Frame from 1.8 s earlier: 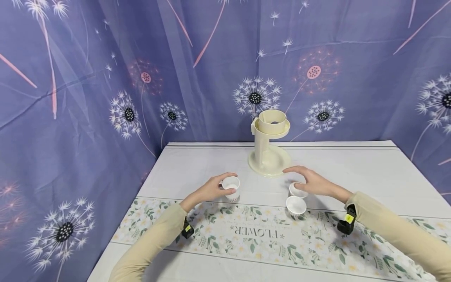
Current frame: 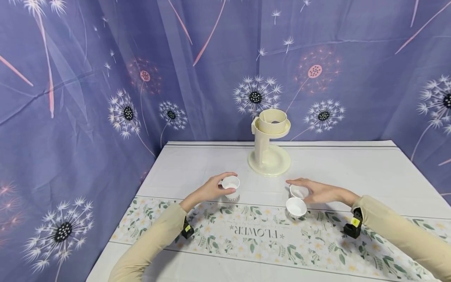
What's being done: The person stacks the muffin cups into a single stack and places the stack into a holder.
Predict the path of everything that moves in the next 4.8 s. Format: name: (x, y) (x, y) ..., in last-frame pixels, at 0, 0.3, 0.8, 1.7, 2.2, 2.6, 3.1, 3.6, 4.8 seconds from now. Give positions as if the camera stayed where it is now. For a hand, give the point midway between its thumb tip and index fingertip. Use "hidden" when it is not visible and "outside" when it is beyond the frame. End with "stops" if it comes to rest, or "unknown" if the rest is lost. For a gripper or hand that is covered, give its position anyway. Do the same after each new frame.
white muffin cup: (299, 191) (298, 190) (296, 188) (290, 184) (284, 183) (282, 184) (279, 182) (273, 182) (258, 179)
right hand: (295, 193) (295, 191) (294, 188) (290, 184) (283, 181) (280, 182) (278, 181) (271, 182) (258, 178)

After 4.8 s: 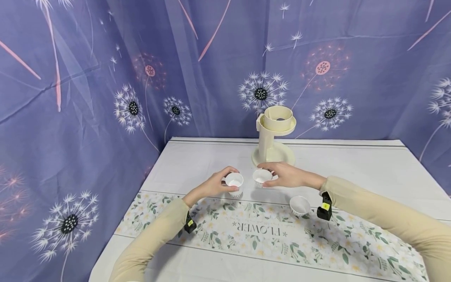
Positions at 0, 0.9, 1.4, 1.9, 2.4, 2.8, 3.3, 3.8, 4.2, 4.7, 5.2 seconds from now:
white muffin cup: (262, 177) (250, 173) (242, 175) (236, 177) (234, 180) stops
right hand: (262, 176) (250, 172) (243, 174) (237, 176) (241, 177) (246, 178) (259, 177) (273, 175) (284, 176) (291, 186) (294, 194)

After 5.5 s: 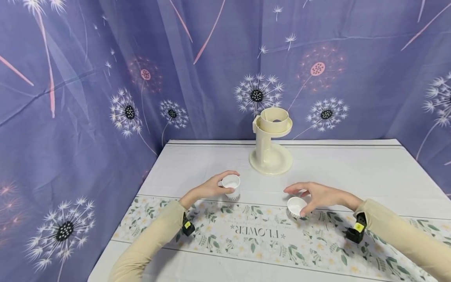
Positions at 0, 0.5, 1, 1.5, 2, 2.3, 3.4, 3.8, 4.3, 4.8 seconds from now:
white muffin cup: (297, 207) (297, 208) (293, 203) (291, 198) (283, 192) (278, 190) (266, 186) (259, 185) (252, 181) (248, 177)
right hand: (294, 202) (296, 208) (292, 203) (290, 199) (283, 193) (278, 191) (266, 185) (260, 184) (254, 180) (249, 175)

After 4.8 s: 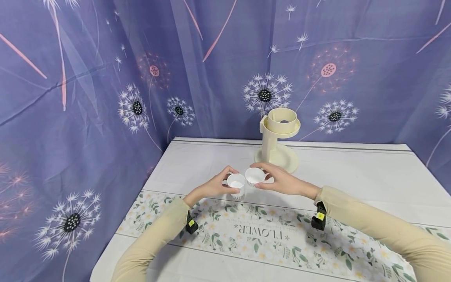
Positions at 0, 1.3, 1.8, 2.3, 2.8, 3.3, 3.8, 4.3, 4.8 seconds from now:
white muffin cup: (237, 190) (237, 193) (236, 192) (237, 192) (237, 192) (241, 189) (247, 185) (251, 184) (258, 183)
white muffin cup: (236, 183) (236, 188) (236, 188) (237, 188) (236, 187) (240, 184) (246, 180) (251, 178) (257, 176)
white muffin cup: (255, 177) (238, 179) (236, 182) (236, 182) (236, 181) (240, 177) (246, 173) (250, 172) (257, 169)
left hand: (241, 183) (242, 181) (241, 181) (241, 183) (240, 184) (244, 179) (248, 175) (252, 175) (259, 172)
right hand: (255, 176) (238, 177) (240, 179) (241, 184) (245, 187) (247, 185) (253, 180) (257, 178) (264, 176)

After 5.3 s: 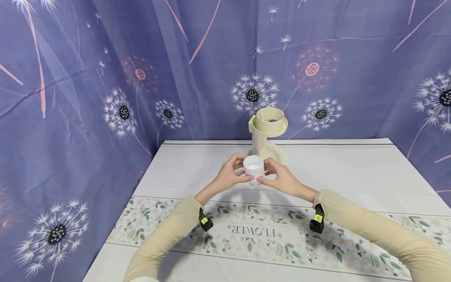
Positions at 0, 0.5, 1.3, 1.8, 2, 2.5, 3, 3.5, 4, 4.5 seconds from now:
white muffin cup: (254, 179) (260, 173) (262, 163) (262, 161) (263, 161) (266, 156) (266, 151) (266, 147) (267, 141) (268, 137)
white muffin cup: (254, 172) (259, 166) (262, 155) (262, 153) (264, 152) (266, 148) (266, 143) (266, 139) (267, 133) (269, 127)
white muffin cup: (254, 164) (259, 159) (262, 146) (262, 145) (264, 145) (266, 140) (266, 134) (266, 130) (267, 124) (269, 119)
left hand: (252, 169) (258, 162) (260, 150) (259, 148) (260, 148) (262, 143) (263, 138) (263, 135) (264, 127) (264, 123)
right hand: (260, 173) (266, 166) (268, 155) (268, 154) (270, 153) (273, 148) (273, 142) (274, 138) (274, 131) (276, 127)

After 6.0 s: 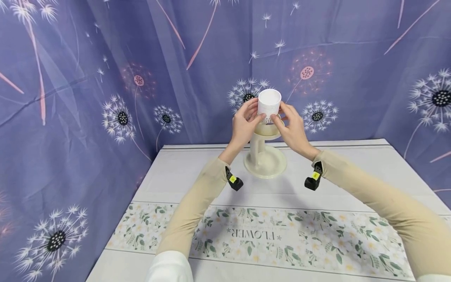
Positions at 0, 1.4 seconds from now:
white muffin cup: (269, 109) (266, 118)
white muffin cup: (269, 100) (266, 111)

